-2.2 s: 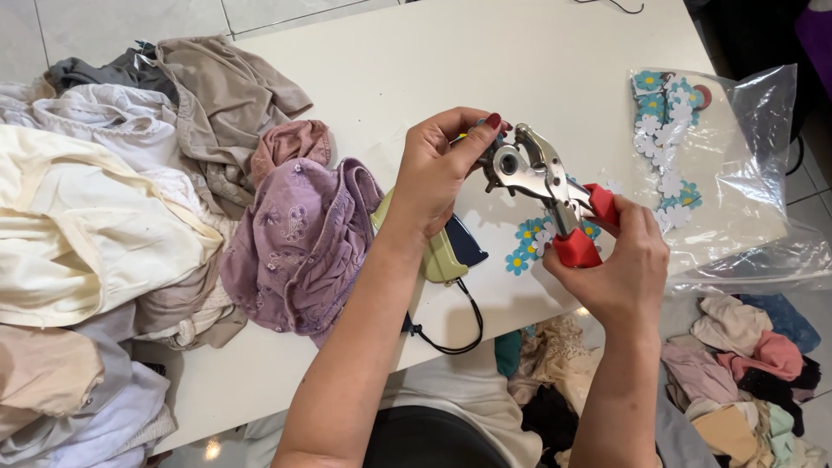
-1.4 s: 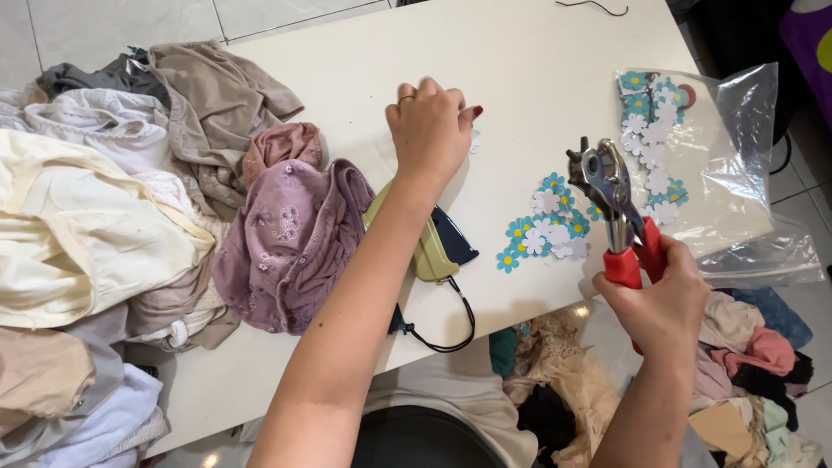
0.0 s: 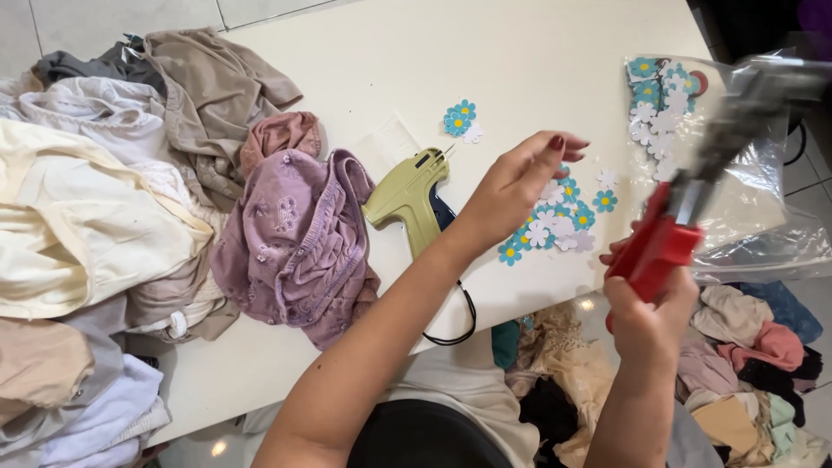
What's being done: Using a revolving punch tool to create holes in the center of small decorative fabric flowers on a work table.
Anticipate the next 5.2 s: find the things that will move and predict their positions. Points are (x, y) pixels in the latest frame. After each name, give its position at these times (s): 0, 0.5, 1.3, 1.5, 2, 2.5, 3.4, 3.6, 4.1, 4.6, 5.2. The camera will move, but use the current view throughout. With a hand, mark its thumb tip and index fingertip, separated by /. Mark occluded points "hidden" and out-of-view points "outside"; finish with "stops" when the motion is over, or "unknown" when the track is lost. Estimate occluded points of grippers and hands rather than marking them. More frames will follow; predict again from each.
red-handled revolving punch pliers: (689, 195) (785, 243) (710, 211) (691, 203) (678, 207) (569, 212) (534, 207) stops
blue fabric flower: hidden hidden (541, 210) (546, 205) (477, 127) (478, 132) (486, 142) stops
left hand: (560, 143)/(589, 149) (549, 251)/(538, 214) (551, 205)/(544, 210) (555, 201)/(550, 207) (473, 134)/(473, 111) (470, 132)/(470, 110) (467, 135)/(473, 131) (469, 139)/(477, 132) (472, 142)/(478, 132) (473, 140)/(478, 132) (474, 135)/(480, 129)
right hand: (614, 280)/(628, 231) (697, 257)/(764, 231) (642, 261)/(673, 230) (631, 257)/(666, 236) (617, 271)/(661, 244) (568, 272)/(615, 223) (538, 261)/(585, 209) (541, 263)/(582, 209) (542, 263)/(577, 212) (544, 265)/(573, 218) (543, 266)/(575, 224)

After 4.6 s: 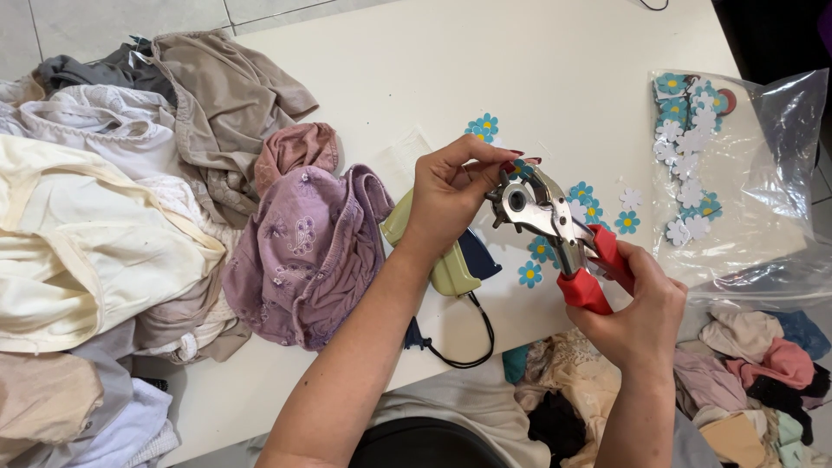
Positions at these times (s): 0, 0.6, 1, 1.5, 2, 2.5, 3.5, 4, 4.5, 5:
red-handled revolving punch pliers: (567, 234) (567, 232) (584, 215) (568, 213) (570, 220) (590, 215) (590, 206) (590, 200) (623, 205) (594, 210)
blue fabric flower: (523, 169) (525, 165) (549, 124) (527, 122) (522, 134) (540, 132) (552, 129) (553, 121) (595, 113) (568, 138)
left hand: (506, 166)/(513, 159) (509, 162)/(517, 157) (490, 167)/(524, 144) (642, 266)/(630, 211) (626, 257)/(623, 228) (660, 260)/(642, 216) (647, 221)/(634, 195) (624, 201)/(627, 196) (540, 145)/(551, 98) (554, 136)/(558, 135)
right hand: (571, 293)/(603, 245) (570, 294)/(604, 251) (580, 293)/(608, 241) (582, 281)/(602, 244) (570, 281)/(618, 235) (602, 265)/(631, 250) (600, 264)/(618, 243) (604, 262)/(620, 243) (615, 280)/(647, 239) (598, 283)/(630, 240)

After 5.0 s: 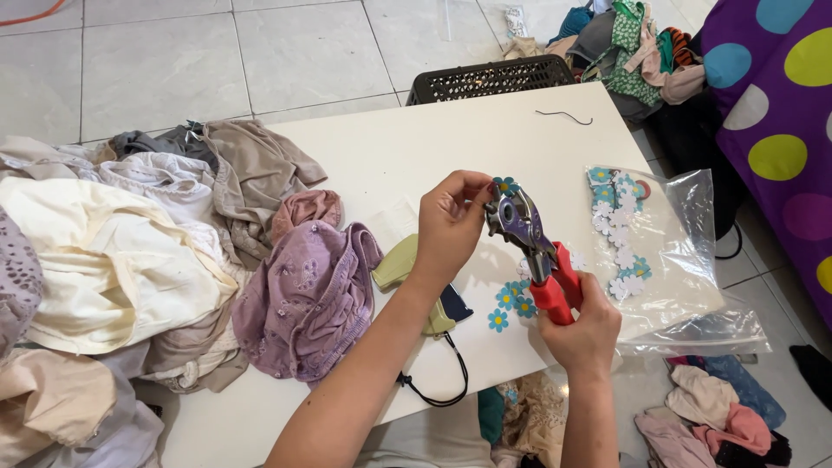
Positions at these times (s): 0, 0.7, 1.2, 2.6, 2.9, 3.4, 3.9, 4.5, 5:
red-handled revolving punch pliers: (538, 252) (558, 253) (634, 257) (618, 257) (608, 251) (571, 261) (569, 266) (623, 268) (614, 270)
blue fabric flower: (504, 186) (479, 164) (456, 194) hidden hidden hidden hidden hidden hidden
blue fabric flower: hidden hidden hidden (483, 229) (477, 214) (470, 209) (466, 206) (465, 202) (461, 198)
left hand: (495, 185)/(498, 184) (471, 165)/(472, 174) (443, 197)/(447, 200) (479, 228)/(480, 228) (476, 220)/(479, 216) (472, 217)/(478, 197) (475, 210)/(477, 207) (470, 208)/(472, 200) (465, 205)/(469, 191)
right hand: (546, 314)/(567, 276) (566, 324)/(596, 280) (589, 327)/(614, 285) (573, 308)/(607, 279) (562, 303)/(595, 277) (554, 326)/(584, 294) (556, 332)/(584, 301) (572, 313)/(607, 285) (567, 307)/(601, 288)

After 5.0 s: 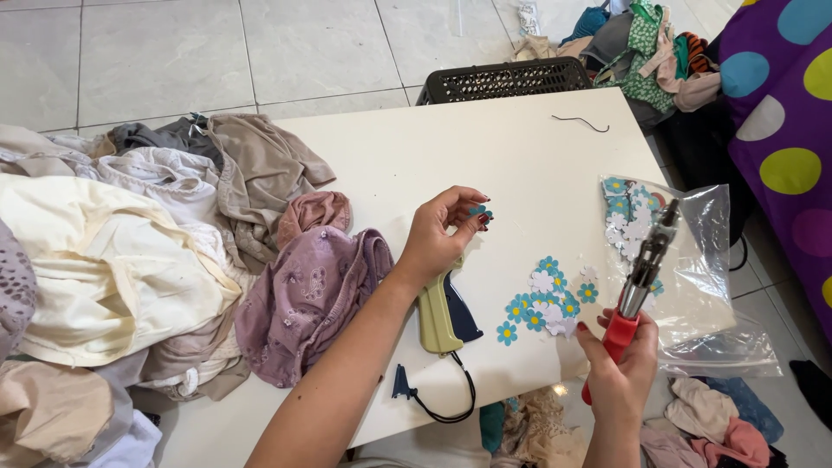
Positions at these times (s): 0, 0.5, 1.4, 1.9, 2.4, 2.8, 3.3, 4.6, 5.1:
red-handled revolving punch pliers: (634, 292) (612, 292) (590, 285) (561, 293) (562, 299) (541, 293) stops
blue fabric flower: (478, 211) (481, 217) (511, 190) (514, 199) (498, 207) (497, 217) (504, 226) stops
left hand: (482, 218)/(487, 204) (483, 224)/(488, 210) (511, 188)/(509, 177) (511, 195)/(503, 178) (492, 203)/(499, 198) (498, 217)/(496, 210) (500, 222)/(497, 221) stops
right hand: (583, 329)/(619, 309) (574, 328)/(605, 306) (564, 333)/(597, 306) (554, 348)/(588, 306) (557, 355)/(592, 312) (541, 343)/(579, 304) stops

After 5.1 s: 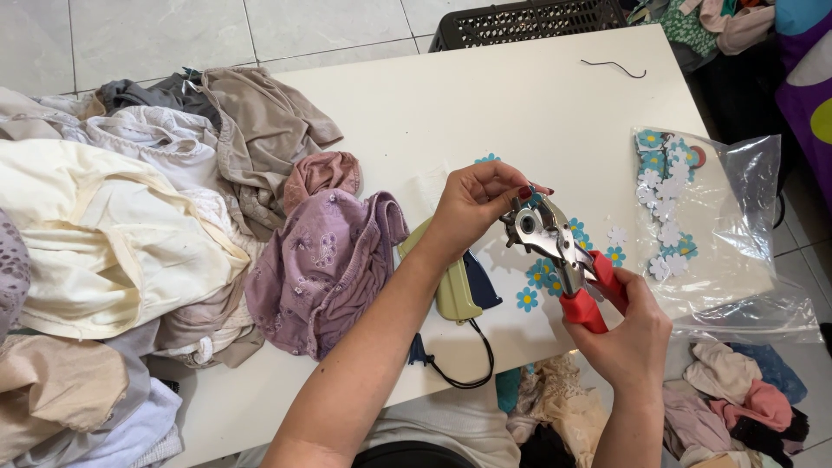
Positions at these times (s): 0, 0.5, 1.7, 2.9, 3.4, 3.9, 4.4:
blue fabric flower: (530, 198) (531, 196) (544, 187) (518, 180) (527, 191) (521, 197) (533, 194)
left hand: (526, 190)/(524, 189) (529, 191)/(525, 193) (517, 169)/(542, 165) (615, 267)/(606, 259) (629, 270)/(621, 262) stops
right hand: (566, 309)/(606, 272) (569, 309)/(605, 273) (575, 313)/(609, 275) (571, 311)/(613, 277) (578, 315)/(611, 272) (575, 315)/(617, 276) (595, 304)/(606, 285)

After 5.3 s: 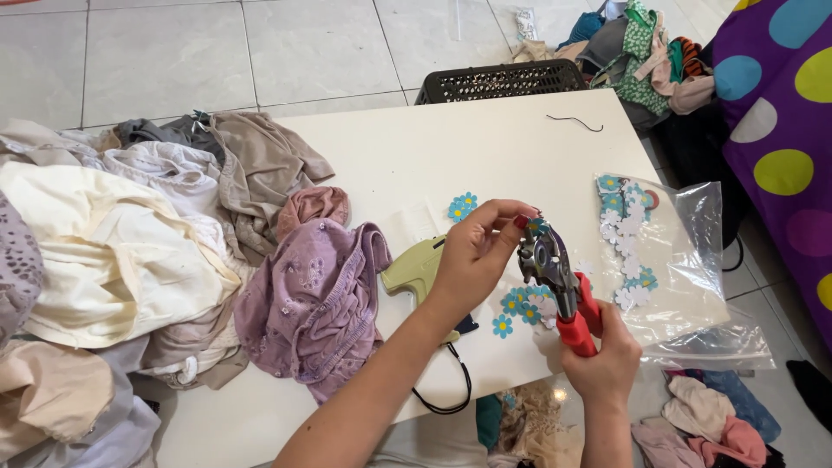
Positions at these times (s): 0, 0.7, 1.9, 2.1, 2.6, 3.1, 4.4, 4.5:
red-handled revolving punch pliers: (562, 286) (555, 279) (731, 312) (716, 309) (693, 302) (683, 291) (553, 286) (539, 284)
blue fabric flower: (534, 226) (523, 216) (463, 205) (463, 205) (463, 205) (463, 205) hidden hidden
blue fabric flower: (502, 325) (502, 325) (502, 325) (502, 325) (507, 322) hidden (489, 208) (489, 208)
left hand: (522, 221)/(535, 217) (510, 217)/(519, 213) (536, 252)/(526, 247) (529, 307)/(517, 276) (503, 328)/(494, 304) (488, 317)/(498, 299) (485, 213)/(485, 201) (486, 213)/(487, 202)
right hand: (569, 339)/(583, 310) (568, 342)/(591, 297) (643, 337)/(686, 304) (633, 338)/(681, 297) (618, 332)/(669, 297) (608, 328)/(654, 299) (561, 353)/(596, 303) (550, 355)/(588, 304)

